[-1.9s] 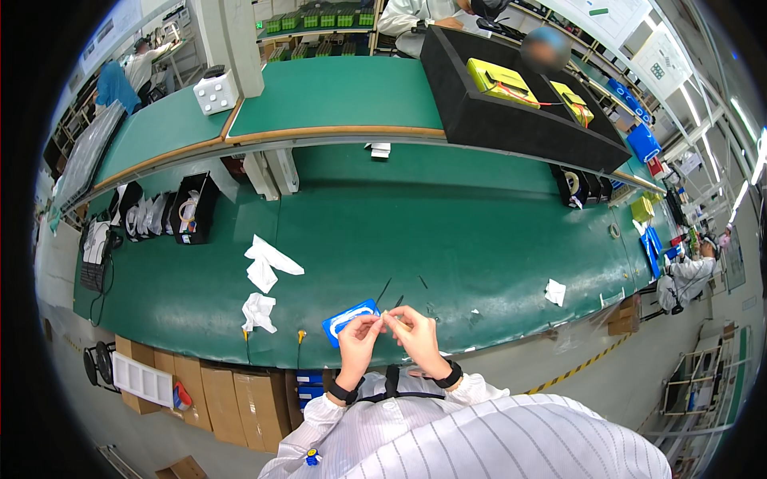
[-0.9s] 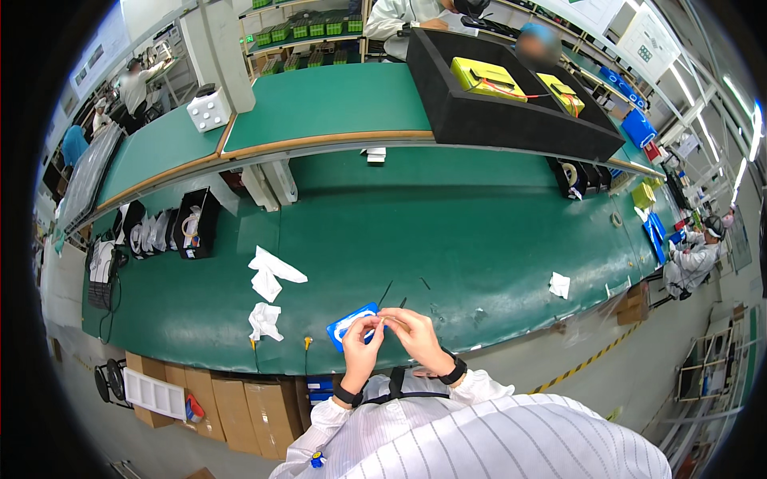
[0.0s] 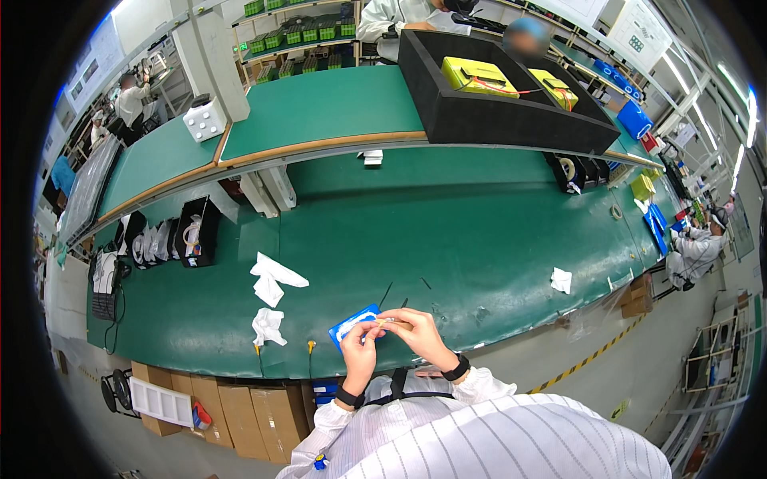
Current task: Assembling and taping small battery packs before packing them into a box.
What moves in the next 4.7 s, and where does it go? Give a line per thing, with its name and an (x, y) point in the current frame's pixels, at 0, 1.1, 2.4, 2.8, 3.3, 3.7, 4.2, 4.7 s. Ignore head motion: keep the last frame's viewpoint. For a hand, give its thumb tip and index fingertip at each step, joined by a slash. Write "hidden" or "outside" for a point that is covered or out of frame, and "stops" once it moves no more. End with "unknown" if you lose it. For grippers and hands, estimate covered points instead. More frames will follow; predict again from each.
left hand: (375, 327)/(377, 325) (377, 328)/(375, 325) (375, 326)/(375, 325) (373, 327)/(373, 325) (390, 332)/(378, 328) (377, 326)/(375, 321) (382, 328)/(380, 325) (377, 325)/(377, 324)
right hand: (386, 325)/(382, 315) (385, 322)/(383, 316) (381, 321)/(382, 319) (388, 329)/(381, 299) (397, 322)/(389, 295) (394, 332)/(390, 319) (391, 333)/(395, 313) (388, 320)/(391, 308)

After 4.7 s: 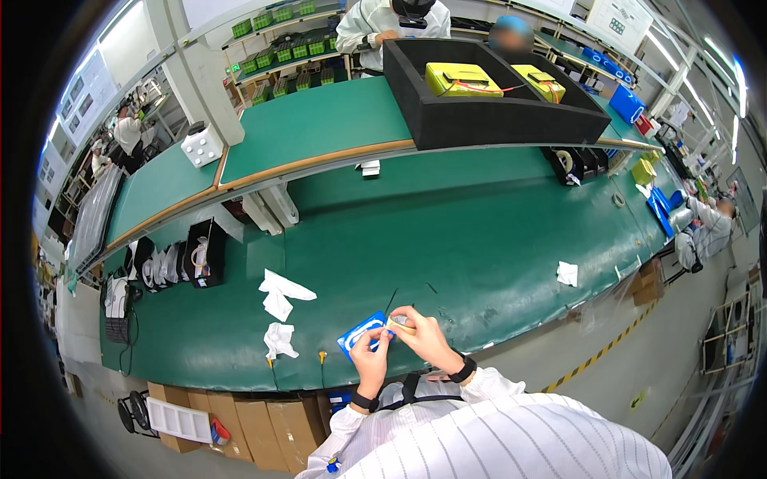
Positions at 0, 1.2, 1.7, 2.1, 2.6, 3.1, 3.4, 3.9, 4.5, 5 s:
left hand: (383, 332)/(384, 331) (380, 333)/(379, 332) (392, 339)/(391, 337) (390, 334)/(388, 332) (379, 332)/(377, 331) (379, 330)/(382, 330) (383, 332)/(385, 333) (388, 334)/(392, 334) (399, 341)/(399, 341) (389, 334)/(387, 335)
right hand: (394, 326)/(396, 314) (393, 325)/(390, 307) (399, 328)/(402, 299) (399, 333)/(399, 314) (405, 344)/(413, 342) (402, 337)/(413, 338) (398, 339)/(402, 325) (395, 332)/(392, 324) (405, 324)/(405, 299) (402, 333)/(401, 322)

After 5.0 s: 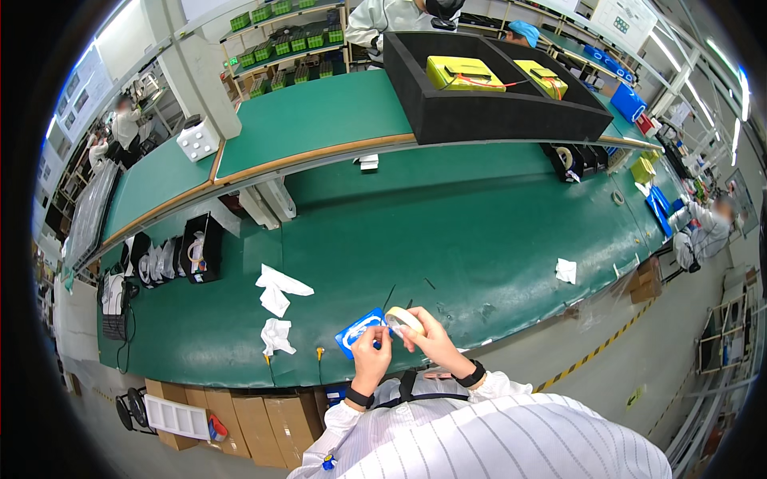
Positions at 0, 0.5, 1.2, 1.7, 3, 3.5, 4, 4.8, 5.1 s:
roll of cream masking tape: (405, 322) (398, 332) (404, 328) (407, 340) (406, 327) (397, 324) (390, 323) (381, 316) (392, 337)
right hand: (401, 330)/(400, 319) (403, 337)/(406, 335) (397, 324)/(396, 318) (399, 325)/(398, 329) (397, 324)/(399, 321) (394, 328)/(391, 316) (391, 325)/(387, 321) (401, 322)/(392, 305) (390, 349)/(390, 337)

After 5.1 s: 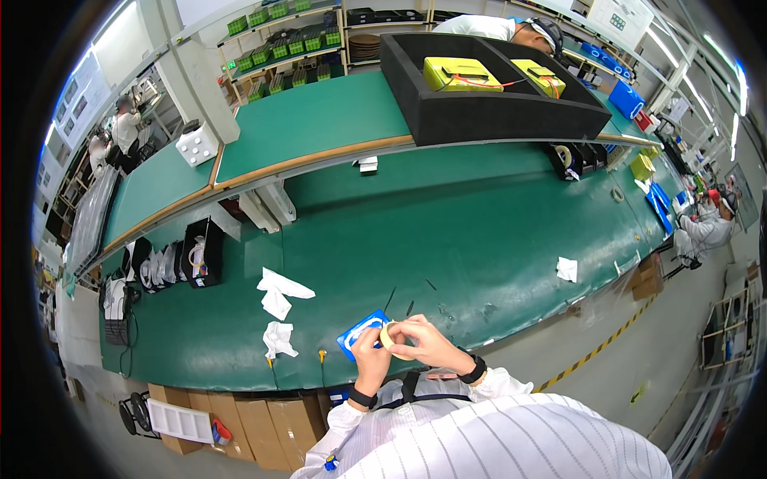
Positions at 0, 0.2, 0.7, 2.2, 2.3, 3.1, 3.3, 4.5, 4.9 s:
roll of cream masking tape: (393, 339) (399, 335) (404, 329) hidden hidden (408, 317) hidden hidden hidden
left hand: (392, 335)/(384, 331) (385, 332)/(380, 331) (385, 329)/(384, 326) (381, 330)/(378, 330) (381, 330)/(378, 330) (365, 332)/(365, 327) (367, 335)/(365, 331) (371, 330)/(368, 329) (375, 332)/(370, 329)
right hand: (392, 351)/(391, 339) (400, 348)/(402, 346) (398, 327)/(404, 320) (388, 325)/(390, 323) (388, 326)/(390, 323) (399, 320)/(397, 307) (380, 337)/(378, 330) stops

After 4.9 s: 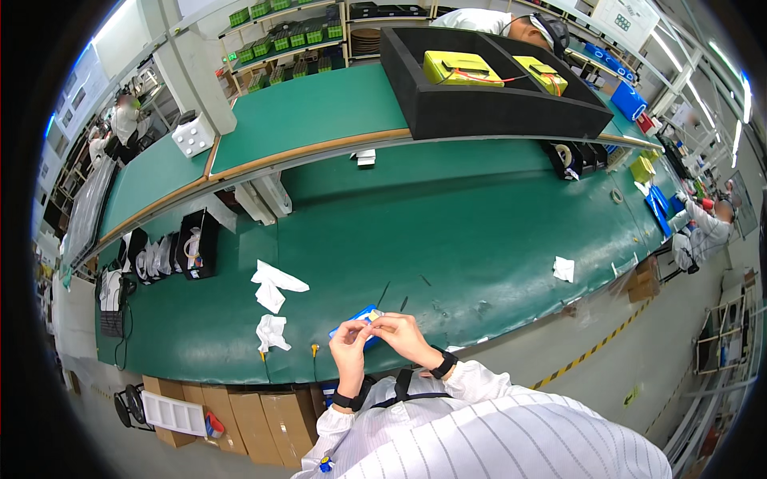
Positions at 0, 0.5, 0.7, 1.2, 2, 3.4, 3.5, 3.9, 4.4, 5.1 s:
roll of cream masking tape: hidden hidden hidden hidden (393, 306) (393, 311) (391, 311) (394, 308) (397, 305) (436, 312)
thin black wire sleeve: (383, 293) hidden hidden hidden hidden hidden hidden hidden hidden (416, 324)
left hand: (368, 327)/(363, 323) (402, 369)/(397, 350) (360, 329)/(357, 322) (365, 325)/(366, 322) (369, 337)/(370, 331) (387, 335)/(386, 329) (387, 335)/(386, 328) (387, 325)/(388, 322) (383, 333)/(385, 328) (406, 336)/(406, 335)
right hand: (372, 331)/(371, 327) (375, 294)/(380, 294) (364, 306)/(368, 302) (369, 317)/(369, 314) (373, 337)/(378, 330) (384, 337)/(397, 332) (383, 339)/(396, 333) (381, 330)/(390, 329) (382, 332)/(387, 327) (430, 319)/(432, 329)

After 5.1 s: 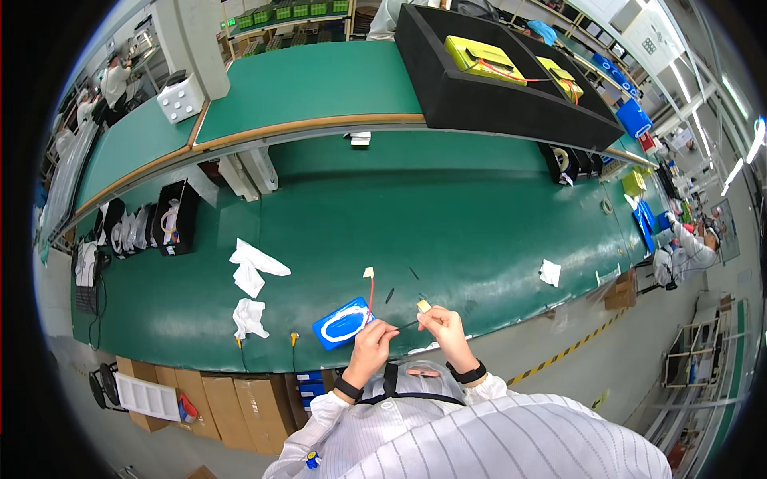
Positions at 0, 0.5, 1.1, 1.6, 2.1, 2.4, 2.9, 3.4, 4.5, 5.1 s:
roll of cream masking tape: (425, 310) (416, 327) (406, 328) (391, 333) (394, 333) (431, 305) (421, 301) (399, 314) (384, 321) (379, 325)
thin black wire sleeve: (409, 325) hidden hidden hidden hidden (395, 309) (376, 295) stops
left hand: (393, 333)/(393, 331) (380, 335)/(381, 332) (378, 336)/(382, 327) (356, 320)/(368, 322) (345, 307)/(355, 314) (352, 314)/(359, 315) (372, 338)/(371, 327) (355, 336)/(349, 328) (373, 331)/(372, 330) (364, 325)/(362, 320)
right hand: (419, 316)/(421, 328) (407, 340)/(420, 345) (397, 341)/(403, 341) (375, 347)/(383, 352) (384, 347)/(388, 351) (406, 314)/(413, 315) (417, 304)/(412, 289) (401, 325)/(397, 294) (380, 331)/(379, 310) (380, 319)/(381, 320)

